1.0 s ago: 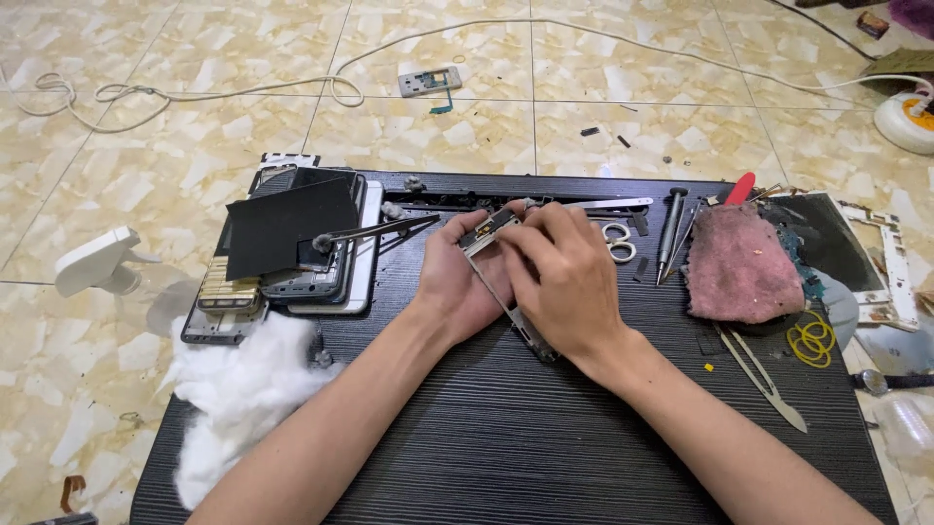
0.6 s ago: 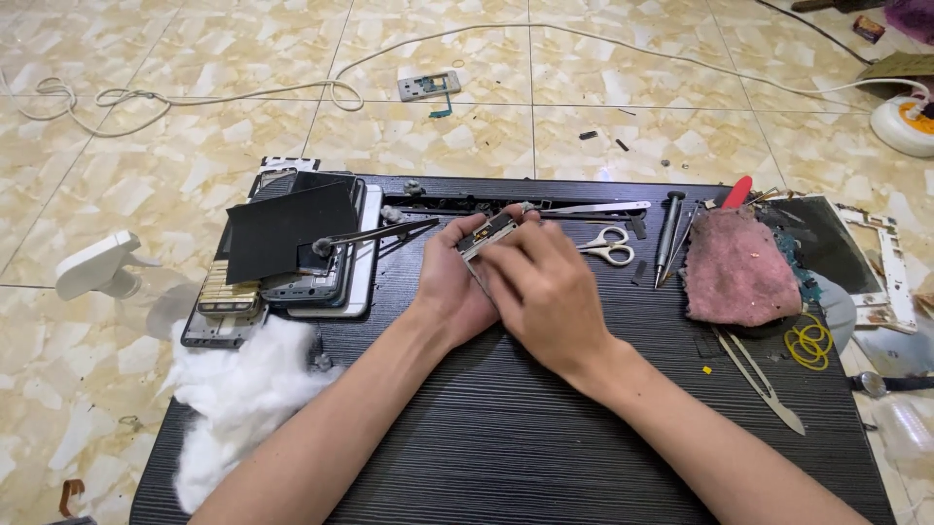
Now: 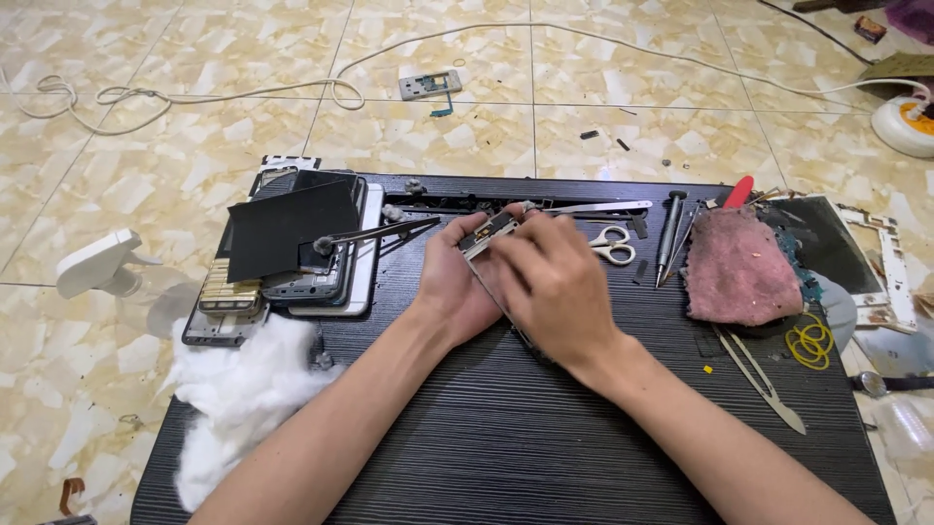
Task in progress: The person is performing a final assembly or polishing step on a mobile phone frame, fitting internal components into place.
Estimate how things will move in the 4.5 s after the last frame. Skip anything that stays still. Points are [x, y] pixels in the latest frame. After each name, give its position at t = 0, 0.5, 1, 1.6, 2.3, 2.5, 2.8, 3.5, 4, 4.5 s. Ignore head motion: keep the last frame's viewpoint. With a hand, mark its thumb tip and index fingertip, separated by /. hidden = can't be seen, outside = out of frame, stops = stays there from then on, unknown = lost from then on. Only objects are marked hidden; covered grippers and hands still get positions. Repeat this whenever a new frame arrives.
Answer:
right hand: [491, 252]/[487, 245] [488, 258]/[484, 254] [499, 246]/[495, 242] [492, 247]/[489, 243] [498, 248]/[496, 246] [487, 254]/[483, 246] [491, 245]/[487, 241] [513, 237]/[508, 235] [505, 243]/[501, 239] [500, 245]/[496, 243]

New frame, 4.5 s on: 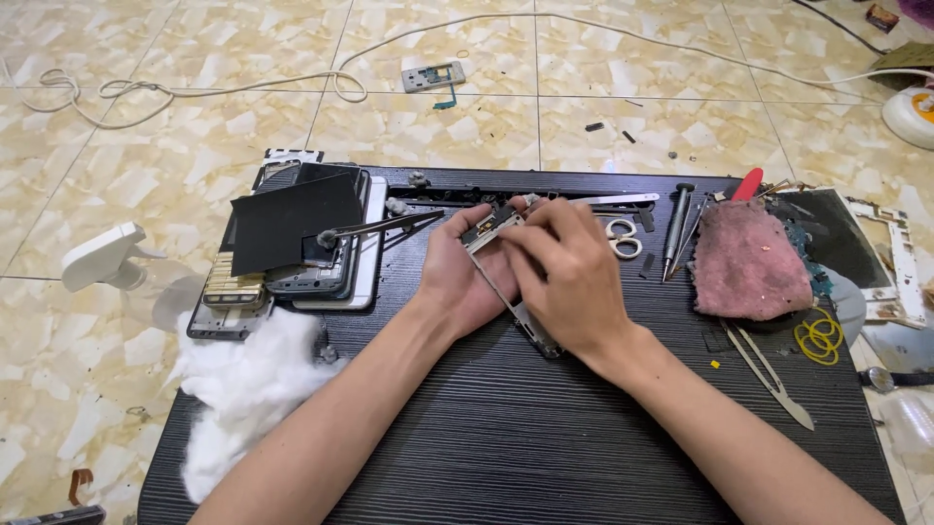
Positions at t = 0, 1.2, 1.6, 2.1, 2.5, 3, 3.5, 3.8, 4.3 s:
right hand: [505, 239]/[501, 237] [498, 245]/[491, 241] [505, 242]/[503, 239] [498, 248]/[491, 241] [488, 255]/[483, 248] [504, 243]/[497, 240] [488, 256]/[480, 251] [489, 256]/[479, 250] [484, 261]/[472, 256]

